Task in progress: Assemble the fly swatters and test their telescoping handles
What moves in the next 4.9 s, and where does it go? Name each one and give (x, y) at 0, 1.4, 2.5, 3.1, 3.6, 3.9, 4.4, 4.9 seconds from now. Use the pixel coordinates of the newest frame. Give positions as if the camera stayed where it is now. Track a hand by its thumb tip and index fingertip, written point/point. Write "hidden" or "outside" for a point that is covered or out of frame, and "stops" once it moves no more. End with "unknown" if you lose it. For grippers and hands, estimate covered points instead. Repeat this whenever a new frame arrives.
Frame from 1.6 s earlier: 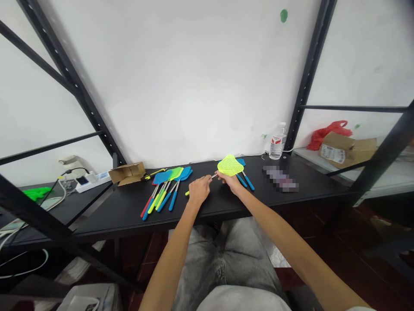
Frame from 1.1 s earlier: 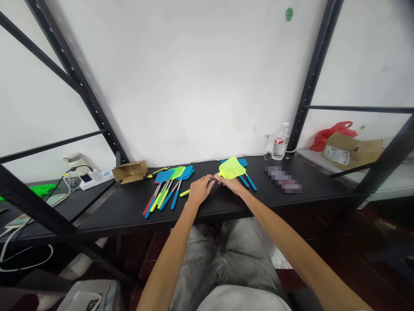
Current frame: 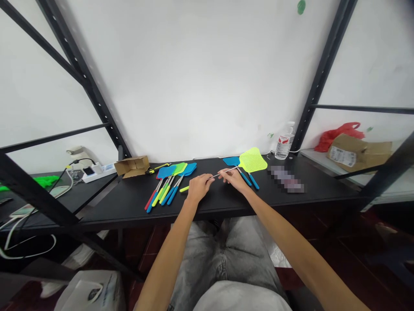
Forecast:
yellow-green fly swatter: (228, 170) (228, 169) (235, 166) (238, 166) (239, 165) (237, 166) (237, 165) (220, 169)
left hand: (212, 178)/(212, 177) (209, 179)/(210, 177) (212, 178)/(212, 177) (215, 179)/(214, 178) (212, 177)/(211, 177) (207, 178)/(207, 174) (206, 175)/(205, 177) (187, 176)/(191, 172)
right hand: (223, 170)/(220, 172) (235, 162)/(231, 166) (229, 165)/(226, 169) (224, 169)/(223, 173) (234, 162)/(231, 168) (242, 159)/(237, 164) (242, 159)/(234, 166) (248, 159)/(238, 164)

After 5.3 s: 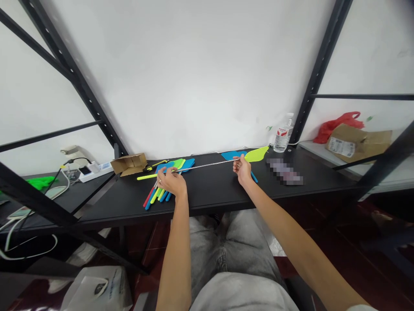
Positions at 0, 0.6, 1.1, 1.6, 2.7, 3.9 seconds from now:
yellow-green fly swatter: (206, 165) (217, 165) (219, 166) (217, 169) (215, 166) (221, 166)
left hand: (172, 175)/(177, 170) (194, 173)/(198, 170) (207, 172)/(206, 171) (206, 173)/(206, 173) (205, 171)/(207, 168) (208, 173)/(208, 171)
right hand: (244, 152)/(235, 159) (248, 152)/(237, 159) (239, 154)/(232, 161) (247, 151)/(241, 155) (242, 152)/(243, 163) (243, 151)/(240, 156)

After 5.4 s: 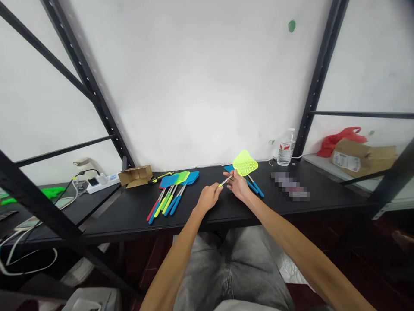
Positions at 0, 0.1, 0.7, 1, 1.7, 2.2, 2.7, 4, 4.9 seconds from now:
yellow-green fly swatter: (233, 175) (232, 176) (229, 169) (233, 174) (235, 177) (244, 178) stops
blue fly swatter: (183, 188) (183, 188) (183, 188) (183, 188) (183, 188) (183, 188) (183, 187) (221, 181) (222, 181)
left hand: (221, 188)/(220, 192) (222, 187)/(221, 191) (227, 189)/(226, 188) (229, 192)/(228, 193) (218, 190)/(222, 190) (198, 188)/(198, 185) (183, 188)/(184, 188) (219, 184)/(220, 183) (219, 185)/(219, 183)
right hand: (235, 169)/(233, 174) (234, 169)/(233, 175) (228, 175)/(224, 177) (235, 178)/(233, 178) (224, 187)/(224, 187) (222, 190)/(219, 187) (223, 190)/(219, 188) (220, 178)/(222, 184) (223, 176)/(224, 182)

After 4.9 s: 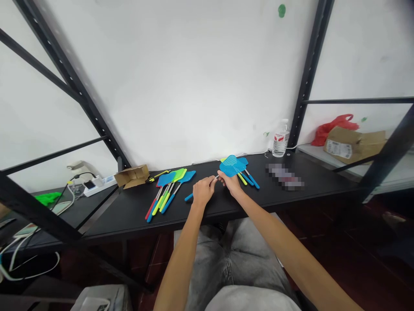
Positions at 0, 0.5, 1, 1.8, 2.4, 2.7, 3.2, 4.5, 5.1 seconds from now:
blue fly swatter: (218, 176) (217, 177) (216, 177) (217, 174) (219, 174) (222, 173) (223, 173) (227, 172) (228, 171)
left hand: (215, 180)/(216, 178) (214, 180)/(214, 178) (214, 180)/(214, 178) (213, 180)/(213, 179) (213, 181)/(213, 180) (214, 181)/(213, 180) (215, 182)/(215, 180) (215, 182)/(214, 182) (210, 184)/(208, 182)
right hand: (219, 171)/(220, 177) (218, 172)/(219, 176) (215, 176)/(216, 177) (217, 174)/(216, 176) (221, 171)/(219, 172) (226, 167)/(224, 168) (216, 176)/(215, 179) (217, 176)/(216, 181) (226, 167)/(225, 173)

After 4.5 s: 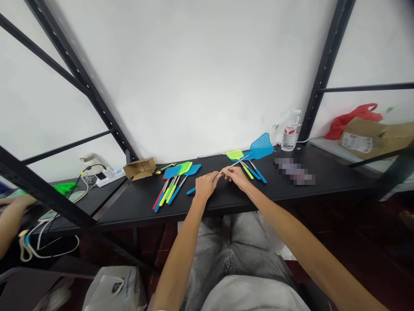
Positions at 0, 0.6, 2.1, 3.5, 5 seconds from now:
left hand: (220, 175)/(219, 175) (215, 177)/(213, 175) (200, 178)/(198, 180) (186, 179)/(190, 177) (213, 175)/(213, 173)
right hand: (222, 169)/(221, 174) (232, 160)/(230, 167) (244, 156)/(240, 162) (242, 156)/(237, 163) (226, 164)/(222, 166)

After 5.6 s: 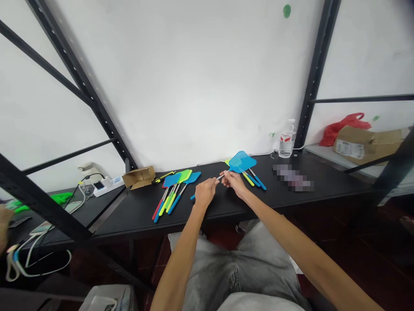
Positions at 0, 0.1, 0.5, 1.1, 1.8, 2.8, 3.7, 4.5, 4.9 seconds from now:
blue fly swatter: (226, 174) (226, 175) (233, 173) (233, 173) (230, 173) (224, 170) (234, 171) (241, 171) (241, 171)
blue fly swatter: (185, 187) (185, 187) (185, 187) (185, 187) (185, 187) (185, 187) (185, 187) (197, 183) (220, 175)
left hand: (216, 182)/(216, 181) (217, 182)/(217, 180) (215, 185)/(214, 184) (210, 186)/(212, 183) (214, 185)/(216, 192) (219, 187)/(221, 189) (212, 186)/(215, 188) (196, 184)/(196, 184) (220, 178)/(219, 173)
right hand: (225, 171)/(221, 176) (223, 172)/(220, 176) (236, 165)/(231, 170) (237, 164)/(232, 170) (232, 167)/(226, 173) (225, 178)/(224, 173) (242, 175)/(241, 171) (222, 181)/(218, 182) (220, 172)/(217, 175)

